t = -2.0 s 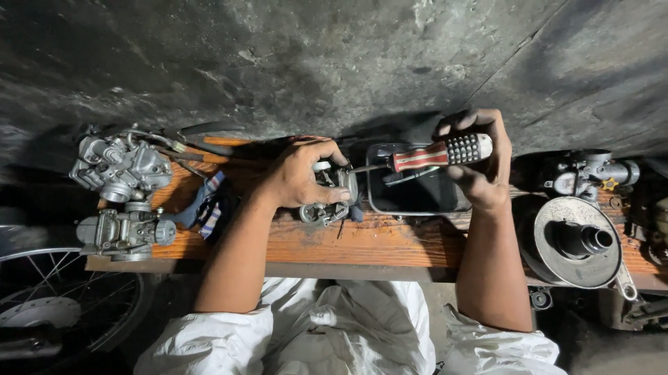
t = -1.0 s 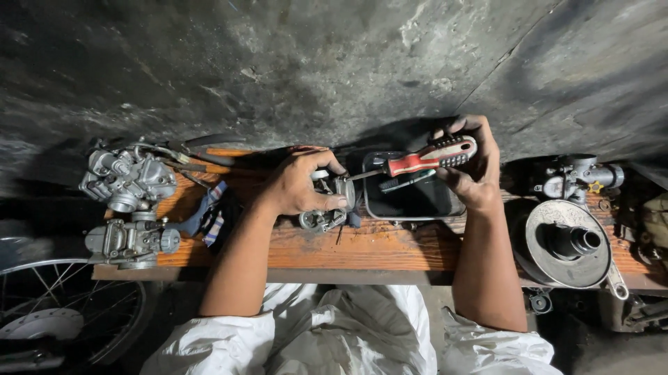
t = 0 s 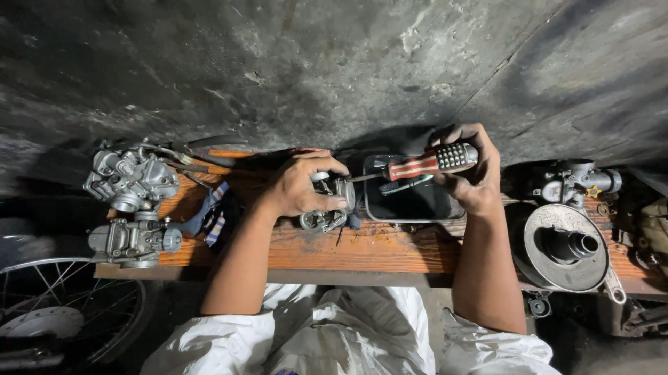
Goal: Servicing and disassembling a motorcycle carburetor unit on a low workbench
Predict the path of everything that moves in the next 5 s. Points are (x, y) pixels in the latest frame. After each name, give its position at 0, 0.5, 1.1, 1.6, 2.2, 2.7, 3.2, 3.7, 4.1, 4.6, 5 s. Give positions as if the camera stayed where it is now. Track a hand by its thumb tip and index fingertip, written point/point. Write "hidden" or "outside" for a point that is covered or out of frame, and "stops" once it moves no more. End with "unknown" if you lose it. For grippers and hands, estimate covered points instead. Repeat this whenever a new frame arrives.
flag-pattern screwdriver: (417, 166) (420, 163) (418, 171) (410, 175) stops
left hand: (348, 204)/(346, 178) (347, 205)/(349, 179) (339, 194)/(344, 171) (341, 194)/(345, 170) (340, 195)/(345, 171) (340, 191)/(343, 169) stops
right hand: (433, 178)/(451, 142) (440, 172)/(455, 144) (434, 177)/(443, 147) (426, 175)/(434, 149) (427, 176)/(433, 150) (423, 174)/(433, 151) (427, 176)/(432, 153) (435, 179)/(438, 156) (434, 153)/(431, 150) (436, 160)/(432, 153) (431, 171)/(434, 146)

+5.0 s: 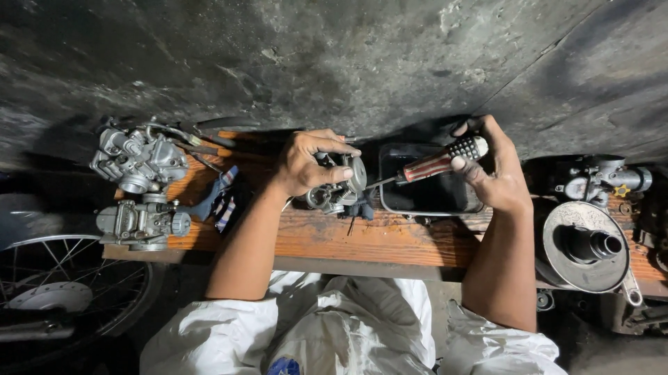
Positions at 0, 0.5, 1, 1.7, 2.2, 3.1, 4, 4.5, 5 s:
right hand: (454, 161)/(458, 135) (461, 158)/(461, 130) (456, 166)/(461, 131) (465, 151)/(461, 128) (460, 160)/(461, 130) (452, 163)/(461, 133) (459, 152)/(458, 135) (460, 152)/(457, 135) (451, 153)/(455, 137)

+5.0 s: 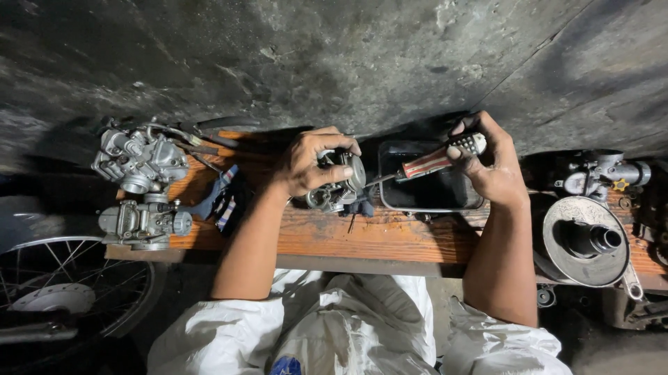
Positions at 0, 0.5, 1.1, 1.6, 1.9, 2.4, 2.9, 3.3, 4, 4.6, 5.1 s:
right hand: (450, 149)/(453, 133) (447, 150)/(451, 136) (452, 142)/(453, 137) (461, 147)/(461, 131) (453, 170)/(464, 130) (451, 169)/(462, 133) (462, 141)/(460, 131) (452, 164)/(461, 129) (460, 148)/(461, 132) (458, 147)/(458, 133) (460, 159)/(462, 131)

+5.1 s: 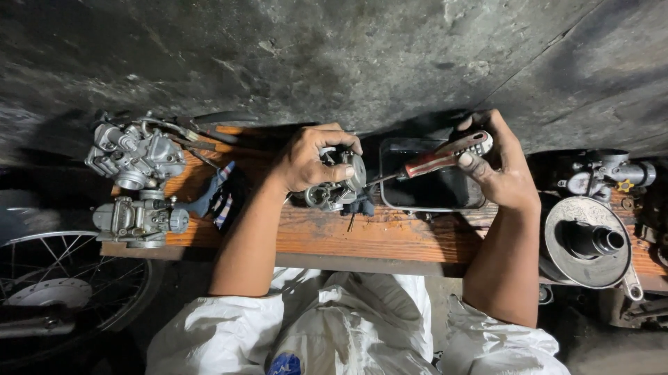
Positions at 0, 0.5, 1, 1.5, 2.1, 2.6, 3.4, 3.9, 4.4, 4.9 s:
right hand: (463, 155)/(465, 126) (457, 158)/(464, 127) (453, 172)/(465, 133) (457, 152)/(466, 125) (460, 149)/(466, 127) (461, 144)/(459, 132) (466, 136)/(459, 133) (455, 165)/(465, 129) (465, 137)/(458, 133) (454, 162)/(464, 131)

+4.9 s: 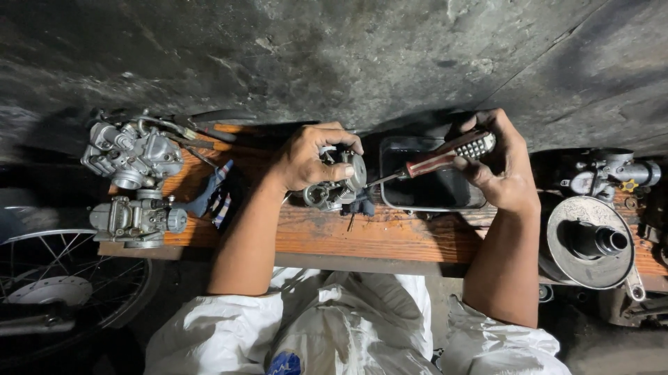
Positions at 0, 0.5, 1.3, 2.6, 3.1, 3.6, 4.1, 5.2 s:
right hand: (456, 161)/(467, 130) (465, 139)/(460, 137) (457, 155)/(462, 135) (455, 175)/(467, 143) (452, 146)/(461, 128) (451, 176)/(468, 139) (454, 145)/(462, 129) (453, 167)/(467, 133)

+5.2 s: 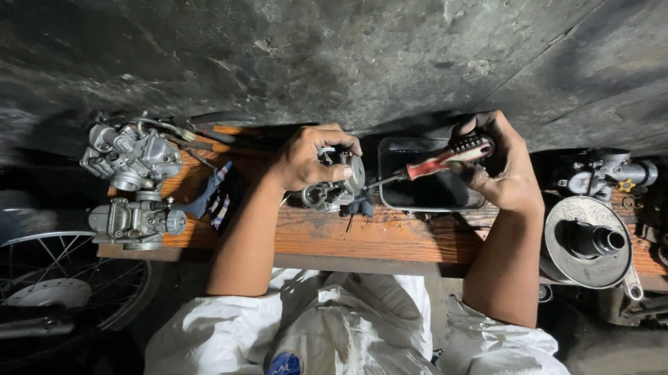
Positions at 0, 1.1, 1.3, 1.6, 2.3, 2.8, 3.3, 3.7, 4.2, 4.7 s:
flag-pattern screwdriver: (431, 165) (430, 162) (430, 163) (433, 169) (444, 157) (384, 146) (368, 138) stops
right hand: (452, 168)/(465, 134) (452, 172)/(468, 143) (459, 143)/(458, 135) (447, 175)/(463, 151) (473, 167)/(488, 143) (401, 155)/(419, 138) (384, 174)/(395, 157) (379, 196)/(377, 180) (377, 199)/(377, 181) (380, 198)/(380, 184)

